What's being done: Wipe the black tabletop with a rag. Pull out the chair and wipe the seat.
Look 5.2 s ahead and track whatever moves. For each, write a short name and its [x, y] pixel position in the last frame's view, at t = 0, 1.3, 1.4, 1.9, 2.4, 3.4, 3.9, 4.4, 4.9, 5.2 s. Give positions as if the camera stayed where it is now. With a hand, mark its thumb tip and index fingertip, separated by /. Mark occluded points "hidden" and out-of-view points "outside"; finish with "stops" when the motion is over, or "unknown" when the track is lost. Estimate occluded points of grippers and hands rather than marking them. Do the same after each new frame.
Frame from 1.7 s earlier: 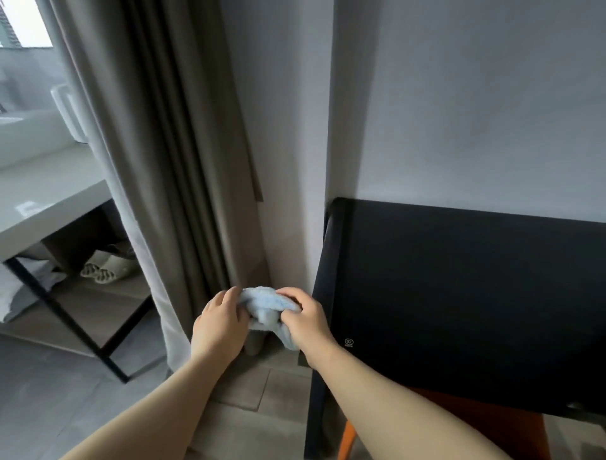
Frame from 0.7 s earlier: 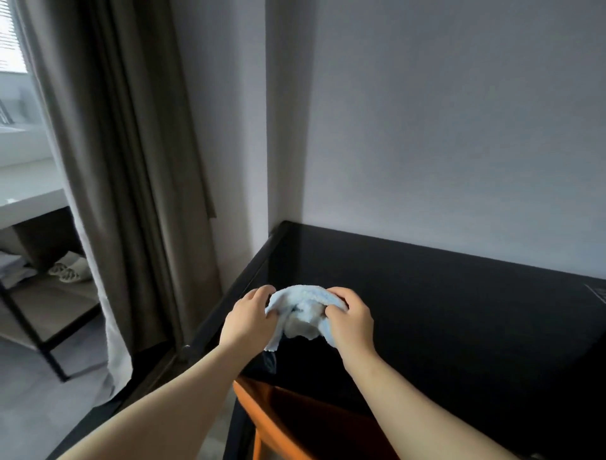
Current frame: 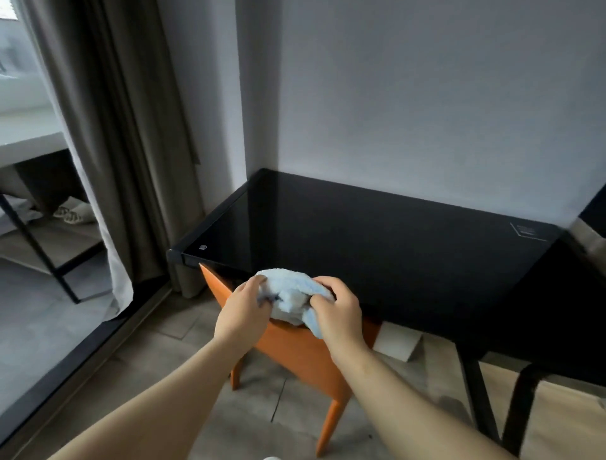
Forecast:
light blue rag: [291, 294] [310, 378] [299, 372] [262, 359] [265, 361] outside outside outside outside outside
orange chair: [298, 351] [298, 351] [298, 351] [297, 333] [302, 343] [280, 365] [272, 415] [265, 439] [262, 450] [261, 445]
left hand: [262, 296]/[261, 269] [266, 330]/[274, 341] [259, 326]/[267, 335] [248, 295]/[245, 309] [250, 306]/[250, 311] [225, 434]/[223, 431] outside outside outside outside
right hand: [316, 300]/[306, 284] [322, 352]/[314, 353] [312, 345]/[307, 345] [294, 311]/[285, 338] [294, 322]/[291, 341] [299, 432]/[299, 445] outside outside outside outside

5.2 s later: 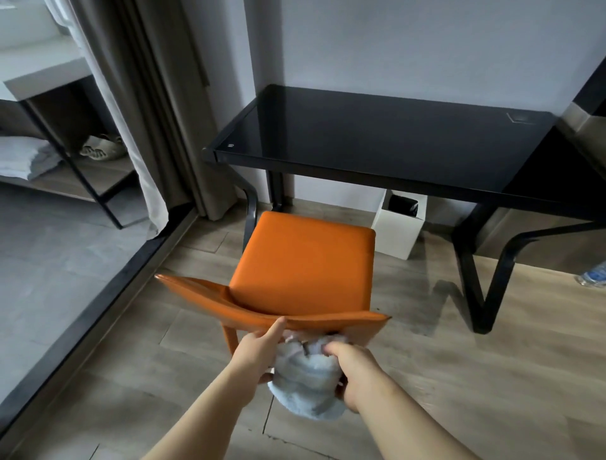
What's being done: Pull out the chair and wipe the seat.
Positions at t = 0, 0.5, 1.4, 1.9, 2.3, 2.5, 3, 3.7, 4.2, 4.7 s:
light blue rag: [306, 376] [488, 393] [469, 230] [415, 223] [406, 237] [401, 236] [360, 248] [304, 222] [286, 254] [248, 271]
left hand: [285, 318]/[288, 336] [458, 363]/[463, 369] [462, 200]/[451, 222] [413, 208]/[371, 206] [395, 237]/[382, 241] [386, 230]/[372, 237] [324, 247]/[313, 253] [283, 276]/[268, 283] [277, 285]/[244, 285] [281, 288]/[250, 288]
right hand: [316, 347]/[320, 346] [499, 380]/[492, 367] [483, 207]/[472, 213] [423, 215]/[415, 199] [410, 227]/[411, 222] [394, 214]/[385, 219] [355, 232]/[351, 235] [298, 225]/[300, 214] [288, 280]/[264, 267] [244, 288]/[225, 285]

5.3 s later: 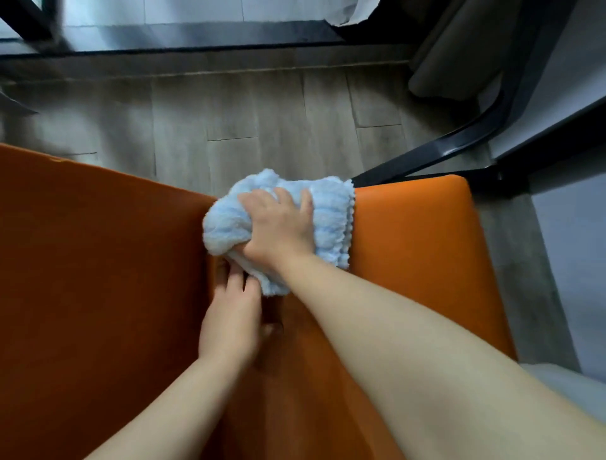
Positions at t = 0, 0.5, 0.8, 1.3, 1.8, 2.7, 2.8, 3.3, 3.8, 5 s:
light blue rag: [284, 228] [400, 214] [338, 273] [279, 304] [298, 327] [448, 247] [436, 271] [439, 225] [299, 274] [470, 419]
left hand: [282, 319]/[256, 257] [282, 313]/[252, 248] [219, 324]/[220, 275] [190, 304]/[187, 279] [194, 324]/[198, 306] [239, 327]/[226, 284] [242, 332]/[230, 289] [234, 333]/[224, 290] [229, 346]/[232, 292] [269, 367]/[244, 320]
right hand: [232, 239]/[242, 198] [340, 212]/[367, 174] [312, 310]/[287, 266] [253, 354]/[226, 315] [280, 388]/[255, 348] [410, 235]/[462, 210] [378, 257]/[431, 229] [377, 221]/[417, 183] [248, 303]/[252, 249] [404, 398]/[462, 373]

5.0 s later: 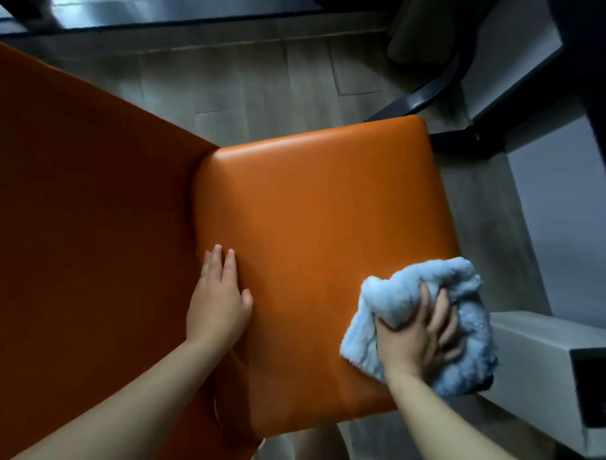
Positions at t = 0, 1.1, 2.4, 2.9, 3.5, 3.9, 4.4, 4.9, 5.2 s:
light blue rag: [421, 318] [419, 196] [380, 137] [424, 184] [450, 241] [430, 210] [431, 247] [438, 277] [467, 344]
left hand: [247, 279]/[225, 241] [294, 220]/[269, 173] [285, 218]/[249, 173] [276, 237]/[248, 195] [273, 256]/[249, 205] [272, 258]/[248, 207] [270, 259]/[246, 208] [268, 258]/[246, 217] [287, 273]/[255, 231]
right hand: [367, 307]/[417, 283] [396, 180]/[442, 172] [323, 126]/[354, 101] [430, 158]/[457, 167] [408, 237]/[402, 268] [419, 199]/[434, 205] [446, 221]/[471, 229] [449, 251]/[481, 267] [491, 322]/[507, 339]

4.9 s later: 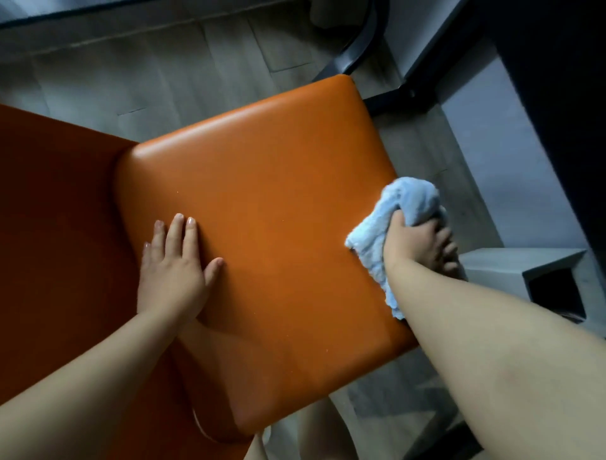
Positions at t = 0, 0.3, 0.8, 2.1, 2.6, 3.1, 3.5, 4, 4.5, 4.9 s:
light blue rag: [393, 232] [431, 290] [417, 287] [271, 217] [251, 216] [282, 160] [207, 249] [224, 280] [262, 343] [387, 393]
left hand: [220, 253]/[185, 215] [243, 263]/[198, 227] [246, 312]/[219, 274] [160, 308]/[161, 265] [168, 311]/[166, 264] [167, 304]/[154, 265] [151, 331]/[124, 288] [119, 370]/[92, 328] [163, 432]/[141, 375] [237, 434]/[235, 382]
right hand: [396, 205]/[430, 215] [447, 264]/[465, 276] [432, 263]/[455, 270] [233, 257]/[220, 205] [155, 263]/[160, 197] [212, 187]/[225, 136] [200, 315]/[164, 286] [219, 349]/[182, 337] [255, 413]/[209, 395] [365, 423]/[340, 402]

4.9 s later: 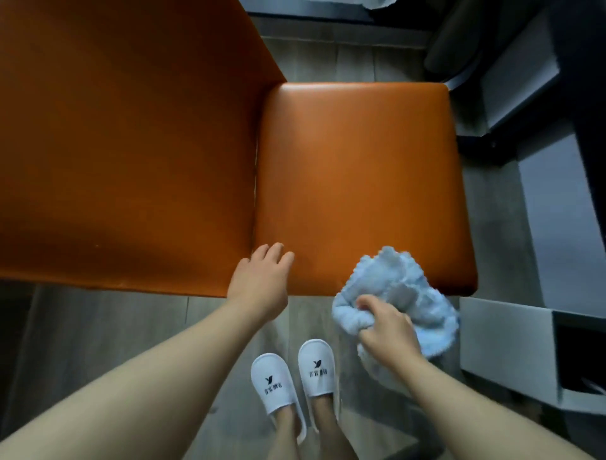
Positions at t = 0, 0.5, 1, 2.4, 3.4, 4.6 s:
light blue rag: [396, 304] [403, 248] [418, 264] [362, 289] [317, 309] [138, 138]
left hand: [279, 272]/[291, 240] [302, 272]/[309, 238] [287, 280]/[306, 244] [279, 336]/[290, 304] [205, 388]/[206, 335] outside
right hand: [369, 320]/[355, 299] [342, 265]/[355, 228] [364, 268]/[376, 242] [349, 306]/[348, 294] [316, 309]/[303, 288] [173, 71]/outside

